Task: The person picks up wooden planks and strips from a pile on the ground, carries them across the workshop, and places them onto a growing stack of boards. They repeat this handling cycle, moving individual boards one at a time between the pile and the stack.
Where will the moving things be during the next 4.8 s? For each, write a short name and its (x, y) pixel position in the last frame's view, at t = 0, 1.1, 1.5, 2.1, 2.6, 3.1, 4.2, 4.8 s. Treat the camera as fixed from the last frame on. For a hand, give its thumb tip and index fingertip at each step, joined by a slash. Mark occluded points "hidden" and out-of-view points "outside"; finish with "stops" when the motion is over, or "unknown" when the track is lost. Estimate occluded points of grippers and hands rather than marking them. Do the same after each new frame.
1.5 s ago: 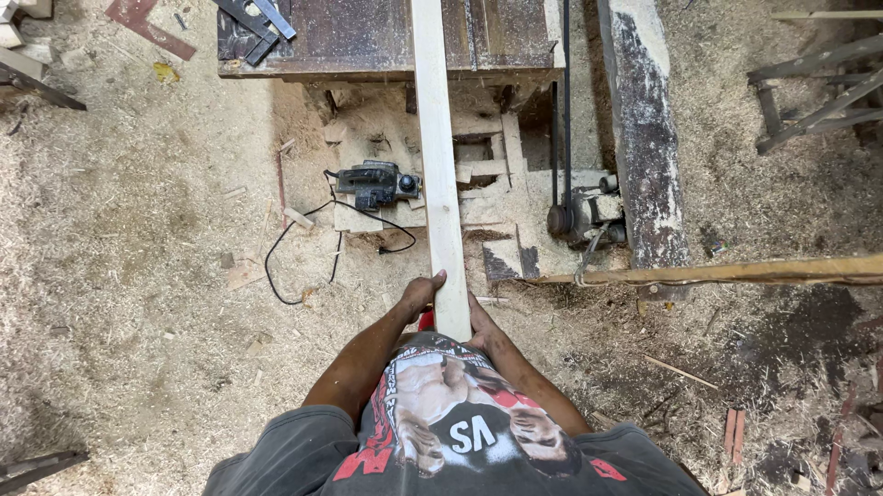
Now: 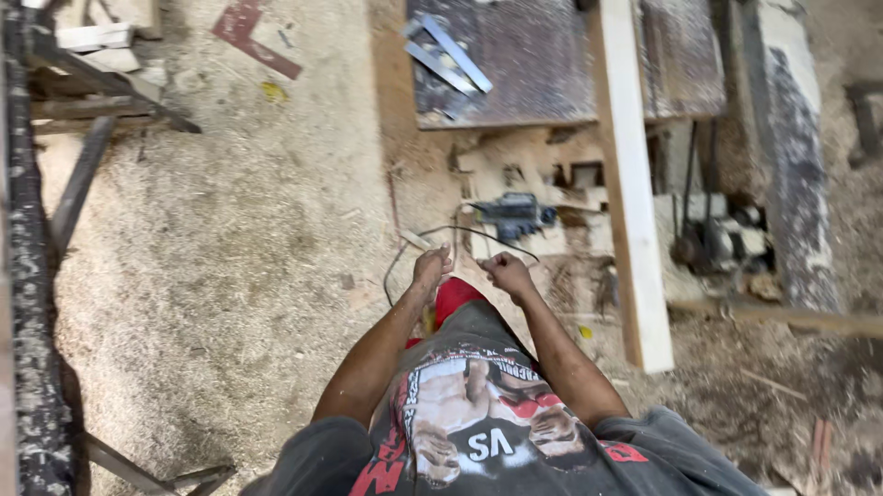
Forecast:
thick pale wooden plank: (632, 179) (632, 179) (632, 179) (632, 179) outside outside outside outside
left hand: (452, 239)/(455, 248) outside outside outside outside outside outside outside
right hand: (477, 259)/(489, 267) outside outside outside outside outside outside outside

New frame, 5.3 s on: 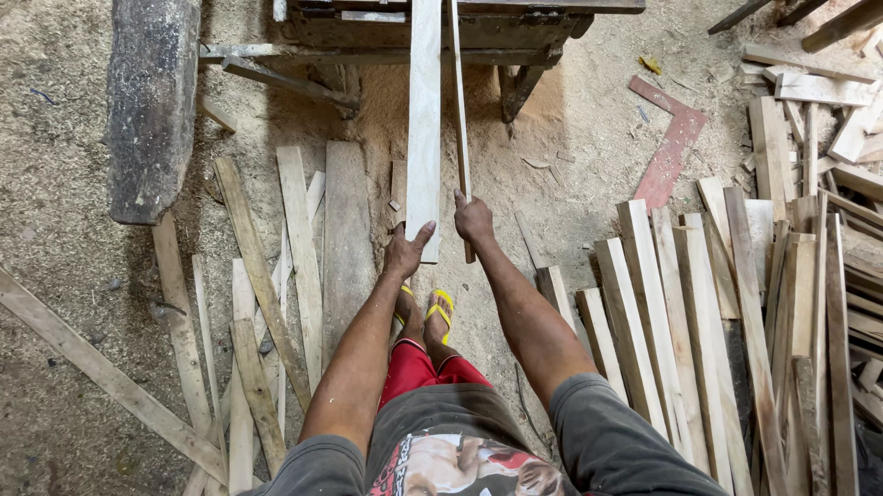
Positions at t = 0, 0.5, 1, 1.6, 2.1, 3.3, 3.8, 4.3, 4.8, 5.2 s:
thick pale wooden plank: (424, 131) (424, 135) (424, 134) (423, 152) (422, 163) (422, 190) (421, 199) (419, 209) (419, 226) (419, 235)
thin wooden strip: (461, 130) (463, 133) (463, 134) (465, 152) (469, 163) (474, 191) (478, 201) (479, 211) (480, 229) (482, 240)
left hand: (434, 224)/(412, 222) (434, 235)/(413, 232) (433, 243)/(412, 240) (433, 259)/(409, 255) (433, 270)/(408, 266) (435, 299)/(405, 293) (433, 310)/(404, 301) (434, 323)/(406, 314) (433, 339)/(405, 329) (431, 350)/(403, 337)
right hand: (457, 190)/(464, 207) (459, 198)/(467, 213) (460, 205)/(468, 222) (461, 220)/(470, 235) (466, 229)/(476, 241) (470, 257)/(482, 267) (473, 268)/(489, 273) (474, 279)/(492, 282) (478, 294)/(493, 302) (479, 305)/(495, 310)

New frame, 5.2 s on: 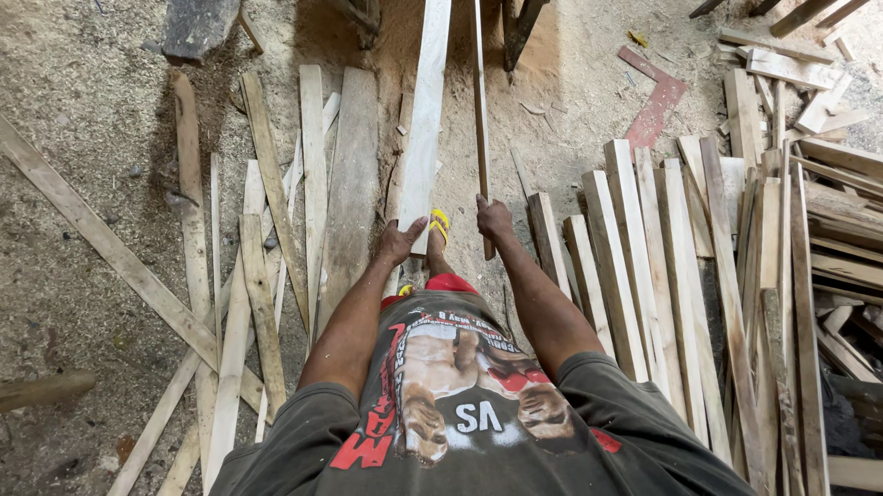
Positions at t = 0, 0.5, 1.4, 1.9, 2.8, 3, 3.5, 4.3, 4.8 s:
thick pale wooden plank: (425, 127) (422, 143) (418, 168) (416, 180) (416, 190) (415, 190) (416, 205) (416, 225) (417, 235)
thin wooden strip: (481, 128) (483, 144) (483, 167) (483, 179) (485, 188) (485, 189) (485, 206) (489, 227) (493, 236)
left hand: (429, 217)/(403, 222) (429, 229)/(400, 232) (424, 258)/(396, 258) (423, 271)/(400, 276) (423, 284)/(395, 284) (423, 285)/(395, 286) (423, 293)/(389, 286) (425, 310)/(391, 302) (427, 318)/(394, 310)
right hand: (475, 187)/(488, 204) (477, 200)/(494, 211) (479, 226)/(489, 241) (477, 237)/(490, 249) (479, 248)/(487, 265) (480, 250)/(486, 266) (479, 258)/(488, 275) (483, 274)/(487, 299) (486, 281)/(488, 301)

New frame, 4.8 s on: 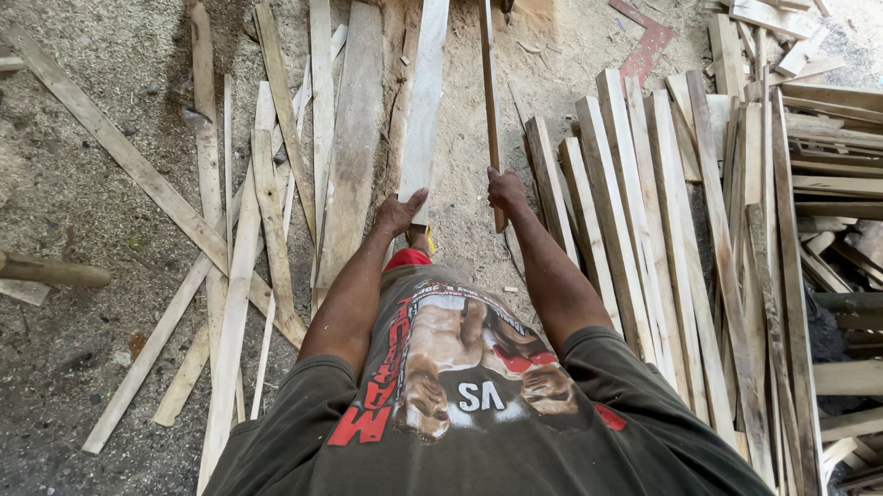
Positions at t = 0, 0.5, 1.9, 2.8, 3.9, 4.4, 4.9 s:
thick pale wooden plank: (422, 112) (423, 120) (416, 169) (435, 244) (459, 176) (423, 21) outside
thin wooden strip: (493, 116) (493, 124) (483, 168) (490, 247) (498, 174) (487, 41) (484, 49)
left hand: (431, 188)/(399, 198) (432, 196)/(402, 204) (424, 241)/(401, 250) (438, 325)/(415, 341) (452, 263)/(454, 272) (418, 104)/(421, 120) (458, 61)/(437, 72)
right hand: (486, 162)/(488, 186) (486, 169)/(488, 195) (477, 215)/(492, 196) (499, 340)/(513, 312) (513, 254)/(525, 227) (494, 127)/(505, 113) (490, 138)/(486, 138)

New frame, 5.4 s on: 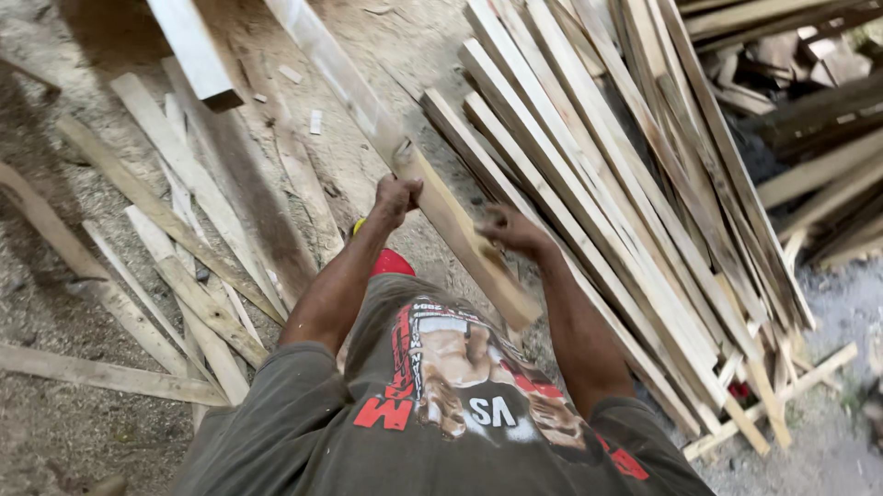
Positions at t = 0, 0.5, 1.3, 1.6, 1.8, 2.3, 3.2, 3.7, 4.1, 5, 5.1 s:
thin wooden strip: (400, 154) (450, 181) (465, 114) (457, 85) (458, 64) outside outside outside outside outside outside
left hand: (424, 176)/(421, 172) (494, 244)/(497, 241) (365, 22)/(381, 42) (440, 68)/(442, 71) (478, 83)/(478, 88) outside outside outside outside outside outside
right hand: (477, 232)/(489, 209) (416, 183)/(459, 133) (491, 153)/(510, 116) (519, 172)/(550, 146) (538, 190)/(571, 165) (511, 22)/(535, 2) outside outside outside outside outside

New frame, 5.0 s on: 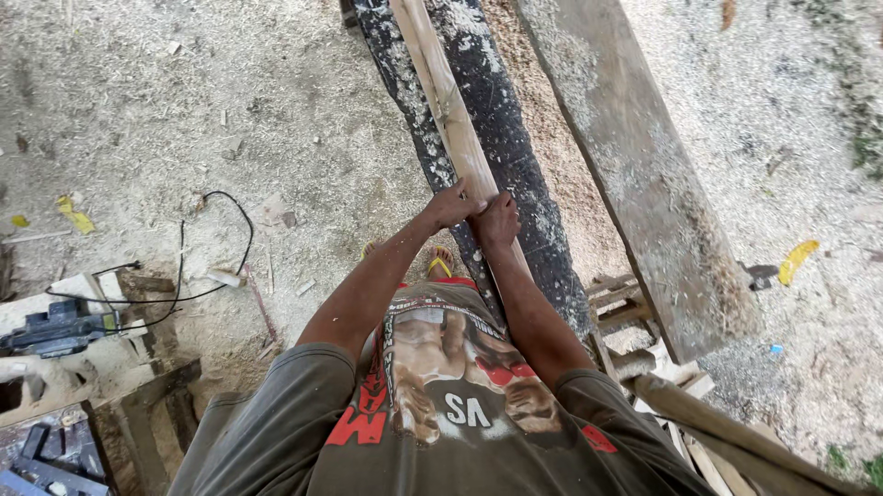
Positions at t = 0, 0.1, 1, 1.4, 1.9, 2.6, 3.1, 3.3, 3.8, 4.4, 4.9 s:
thin wooden strip: (444, 99) (442, 97) (444, 71) (444, 71) hidden hidden hidden hidden hidden hidden hidden
left hand: (486, 206)/(459, 174) (484, 201)/(456, 172) (435, 163)/(414, 156) (256, 134)/(260, 145) (121, 182)/(142, 188) outside outside outside outside outside outside
right hand: (473, 207)/(499, 202) (470, 201)/(494, 197) (422, 173)/(449, 144) (282, 133)/(293, 112) (131, 151)/(146, 144) outside outside outside outside outside outside

